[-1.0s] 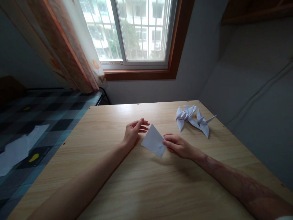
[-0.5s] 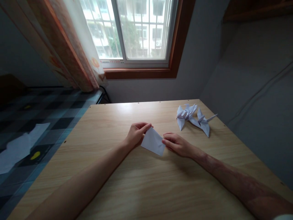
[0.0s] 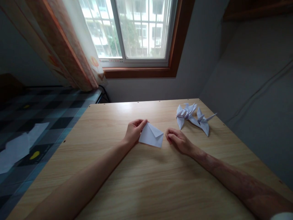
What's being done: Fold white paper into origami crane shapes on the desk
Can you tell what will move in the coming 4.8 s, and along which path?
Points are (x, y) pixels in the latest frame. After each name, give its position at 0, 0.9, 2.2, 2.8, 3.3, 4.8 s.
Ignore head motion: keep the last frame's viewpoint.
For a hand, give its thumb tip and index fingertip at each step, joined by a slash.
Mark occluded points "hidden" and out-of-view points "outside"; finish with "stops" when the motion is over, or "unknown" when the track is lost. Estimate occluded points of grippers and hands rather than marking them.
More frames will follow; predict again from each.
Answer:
folded white paper square: (152, 136) (156, 141) (156, 136) stops
left hand: (149, 120)/(149, 124) (154, 128)/(152, 124) (154, 133)/(152, 124) (151, 134)/(151, 128) (153, 136)/(153, 130) (152, 136)/(155, 136)
right hand: (168, 134)/(170, 141) (166, 138)/(171, 143) (163, 141)/(156, 134) (163, 140)/(158, 132) (165, 140)/(156, 132) (164, 140)/(155, 131)

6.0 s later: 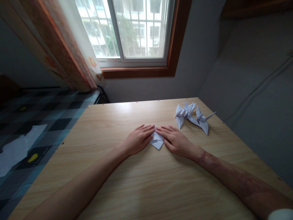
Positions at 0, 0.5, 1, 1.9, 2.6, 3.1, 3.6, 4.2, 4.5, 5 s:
left hand: (152, 137)/(157, 129) (151, 139)/(156, 129) (151, 139)/(156, 130) (152, 145)/(155, 130) (150, 143)/(150, 144) (149, 144)/(149, 146) (149, 140)/(155, 133) (150, 141)/(156, 130) stops
right hand: (164, 140)/(154, 131) (164, 141)/(153, 132) (164, 141)/(154, 132) (163, 142)/(153, 136) (162, 142)/(152, 135) (160, 143)/(152, 133) (161, 143)/(152, 133) (160, 143)/(152, 134) (161, 143)/(152, 134) (161, 143)/(151, 136)

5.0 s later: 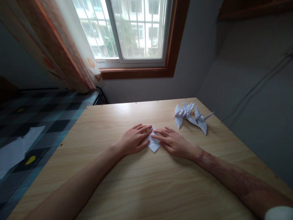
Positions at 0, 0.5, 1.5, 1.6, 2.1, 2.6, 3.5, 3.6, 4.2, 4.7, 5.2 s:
left hand: (149, 142)/(156, 131) (149, 139)/(156, 131) (148, 143)/(147, 143) (147, 143)/(147, 145) (146, 148)/(148, 149) (151, 141)/(146, 146) (152, 142)/(156, 140) (151, 142)/(156, 140) (156, 144)/(158, 139) (152, 142)/(156, 137) (152, 142)/(155, 139)
right hand: (160, 143)/(151, 137) (161, 144)/(151, 136) (160, 145)/(150, 139) (160, 146)/(150, 140) (160, 146)/(150, 140) (160, 145)/(154, 139) (161, 139)/(155, 139) (161, 139)/(155, 139) (161, 138)/(157, 136) (162, 136)/(158, 132) (163, 136)/(158, 133)

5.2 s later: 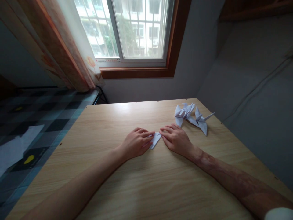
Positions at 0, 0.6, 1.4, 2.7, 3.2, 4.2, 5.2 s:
left hand: (152, 142)/(156, 139) (152, 142)/(157, 138) (149, 145)/(151, 146) (146, 146)/(148, 142) (146, 142)/(147, 138) (150, 156)/(154, 150) (148, 143)/(149, 143)
right hand: (163, 137)/(159, 134) (166, 136)/(161, 131) (168, 140)/(161, 134) (162, 150)/(154, 134) (162, 151)/(155, 133) (163, 150)/(157, 132) (163, 140)/(157, 134)

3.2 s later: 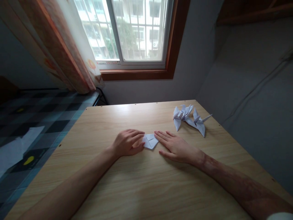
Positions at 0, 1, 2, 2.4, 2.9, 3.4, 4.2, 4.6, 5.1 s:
left hand: (144, 144)/(145, 140) (148, 157)/(153, 151) (146, 144)/(147, 144) (144, 138)/(146, 139) (147, 144)/(148, 139) (147, 144)/(150, 137) (146, 142)/(150, 139) (145, 143)/(149, 141) (147, 140)/(149, 141)
right hand: (160, 152)/(153, 135) (161, 152)/(155, 134) (161, 141)/(156, 136) (162, 136)/(160, 137) (163, 136)/(160, 137) (162, 139)/(159, 139) (163, 138)/(159, 138) (164, 137)/(159, 138) (165, 142)/(159, 139)

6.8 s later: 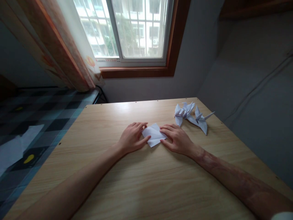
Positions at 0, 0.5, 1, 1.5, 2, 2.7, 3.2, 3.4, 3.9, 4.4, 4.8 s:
left hand: (150, 137)/(150, 127) (150, 141)/(151, 135) (151, 141)/(154, 136) (155, 145)/(153, 138) (152, 140)/(154, 137) (155, 150)/(157, 142) (153, 149)/(155, 145) (154, 148)/(155, 146) (154, 144)/(153, 146) (154, 139)/(155, 139) (152, 142)/(156, 141)
right hand: (162, 140)/(158, 133) (165, 137)/(159, 132) (162, 143)/(156, 136) (162, 139)/(160, 140) (163, 135)/(160, 136) (164, 142)/(158, 138) (161, 148)/(154, 132) (161, 149)/(154, 135) (162, 144)/(160, 147) (163, 139)/(160, 139) (165, 142)/(161, 144)

